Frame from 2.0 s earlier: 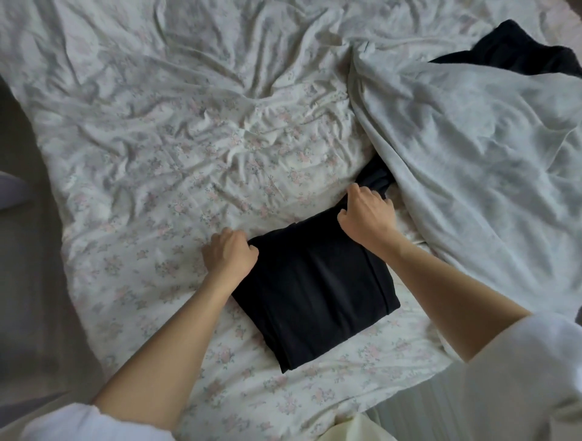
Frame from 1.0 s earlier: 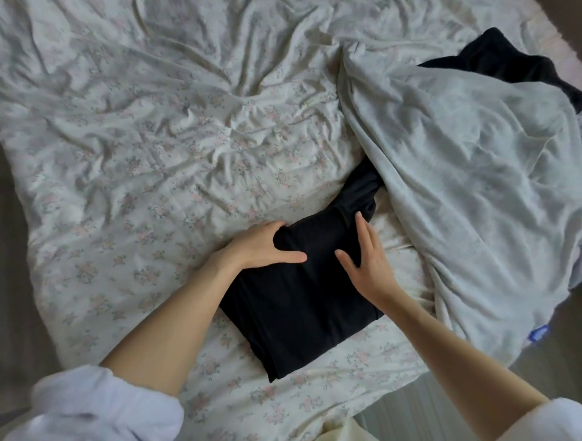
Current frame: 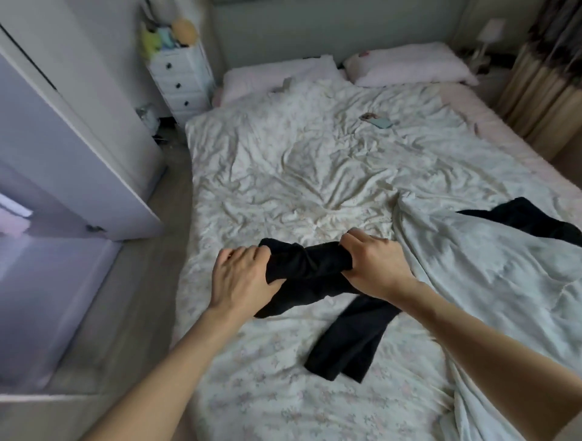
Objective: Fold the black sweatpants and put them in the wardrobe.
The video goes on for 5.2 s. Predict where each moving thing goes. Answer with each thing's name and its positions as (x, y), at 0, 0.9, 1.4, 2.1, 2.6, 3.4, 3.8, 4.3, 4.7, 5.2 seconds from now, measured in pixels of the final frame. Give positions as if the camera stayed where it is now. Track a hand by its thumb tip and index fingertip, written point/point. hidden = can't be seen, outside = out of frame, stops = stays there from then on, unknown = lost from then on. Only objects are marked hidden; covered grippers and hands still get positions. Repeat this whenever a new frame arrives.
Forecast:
folded black sweatpants: (306, 273) (17, 439) outside outside outside outside outside outside outside outside
left hand: (280, 282)/(261, 267) outside outside outside outside outside unknown
right hand: (348, 265)/(350, 254) outside outside outside outside outside outside outside outside outside

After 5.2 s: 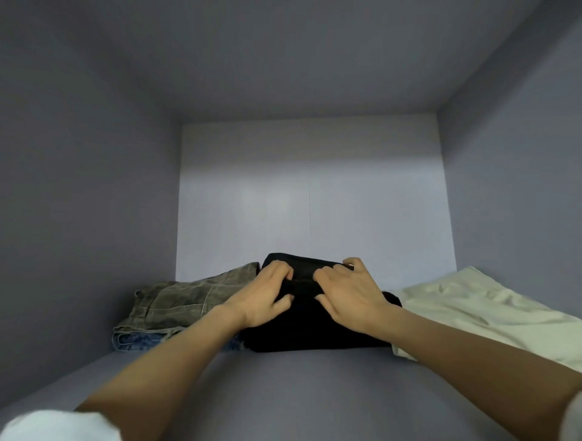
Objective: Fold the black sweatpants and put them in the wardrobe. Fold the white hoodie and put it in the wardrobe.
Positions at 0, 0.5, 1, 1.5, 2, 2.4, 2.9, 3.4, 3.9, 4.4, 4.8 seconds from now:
folded black sweatpants: (305, 296) (314, 293) (306, 294) outside hidden hidden hidden hidden hidden hidden hidden
left hand: (293, 295)/(291, 283) (310, 320)/(301, 288) (254, 304)/(250, 257) unknown
right hand: (316, 290)/(316, 279) (323, 329)/(310, 296) (293, 316)/(284, 292) unknown

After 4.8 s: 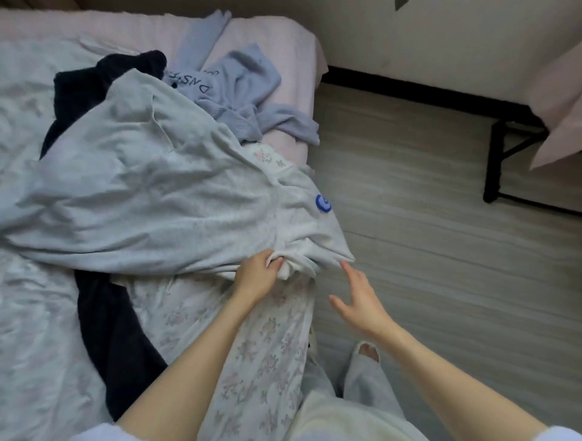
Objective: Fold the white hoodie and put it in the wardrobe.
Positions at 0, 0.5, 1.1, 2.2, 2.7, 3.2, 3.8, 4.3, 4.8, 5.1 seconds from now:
white hoodie with puppy print: (168, 191) (220, 181) (398, 151) (121, 362) (118, 387) (94, 426) outside outside (100, 432) (38, 420)
left hand: (280, 254)/(279, 262) (317, 110)/(327, 140) unknown
right hand: (328, 294)/(341, 258) (397, 143)/(377, 141) unknown

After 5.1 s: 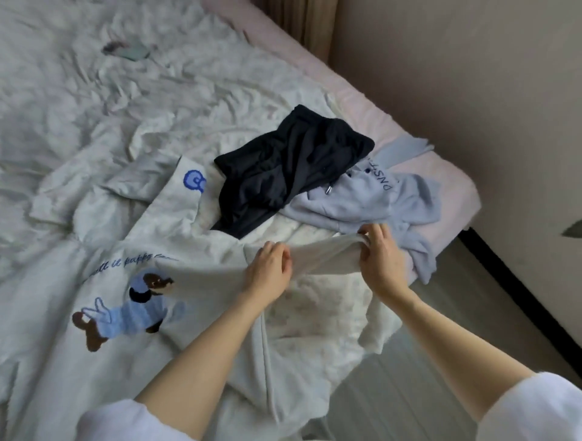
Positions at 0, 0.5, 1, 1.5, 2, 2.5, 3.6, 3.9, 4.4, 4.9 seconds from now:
white hoodie with puppy print: (155, 332) (193, 252) (184, 285) (193, 273) (172, 281) (162, 338) (188, 336) (184, 347) (161, 343) (38, 410)
left hand: (288, 258)/(286, 254) (302, 212)/(281, 183) (239, 222)/(230, 212) (208, 203)/(197, 206) (228, 211)/(209, 190) (250, 377)/(230, 347) outside outside outside outside
right hand: (368, 242)/(364, 234) (399, 170)/(383, 141) (310, 188)/(304, 180) (327, 159)/(330, 163) (310, 181)/(309, 164) (298, 366)/(308, 357) (282, 436)/(264, 416) outside outside outside

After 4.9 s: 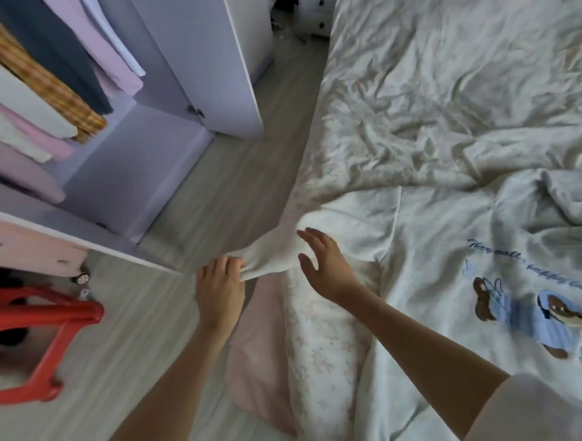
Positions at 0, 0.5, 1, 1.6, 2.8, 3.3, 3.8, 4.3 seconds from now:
white hoodie with puppy print: (500, 332) (475, 309) (469, 309) (558, 345) (491, 334) (503, 334) (491, 335) (485, 331)
left hand: (233, 282)/(239, 270) (258, 309)/(254, 315) (249, 290)/(239, 288) (473, 251)/(475, 202) (453, 223)/(450, 202) (450, 173)/(441, 177) (468, 201)/(454, 205) (460, 225)/(470, 201)
right hand: (299, 252)/(298, 227) (299, 289)/(280, 267) (303, 291)/(297, 279) (517, 207)/(465, 218) outside outside outside outside

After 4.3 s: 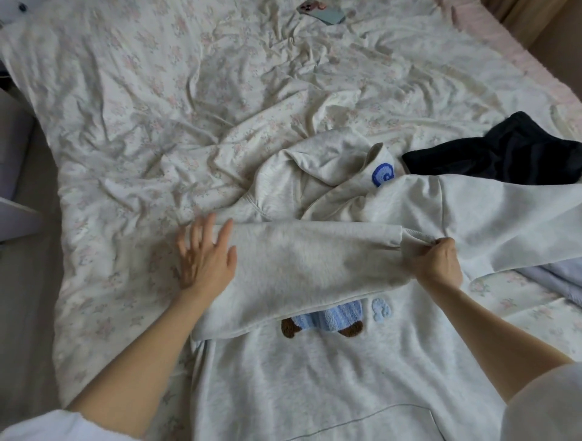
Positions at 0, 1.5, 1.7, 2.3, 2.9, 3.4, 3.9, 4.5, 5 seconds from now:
white hoodie with puppy print: (327, 318) (386, 258) (432, 240) (400, 303) (325, 324) (328, 307) (333, 247) (327, 229) (329, 235)
left hand: (231, 252)/(225, 224) (505, 248)/(511, 214) (525, 213)/(502, 199) (373, 218)/(372, 210) (221, 286)/(200, 267) (286, 255)/(280, 254) (297, 170)/(294, 140) (282, 156)/(282, 140) (287, 142)/(276, 143)
right hand: (410, 247)/(435, 247) outside outside (449, 274)/(440, 241) (359, 310)/(348, 282) (389, 215)/(390, 188) (368, 156)/(370, 144) (354, 159)/(352, 147) (347, 144)/(351, 135)

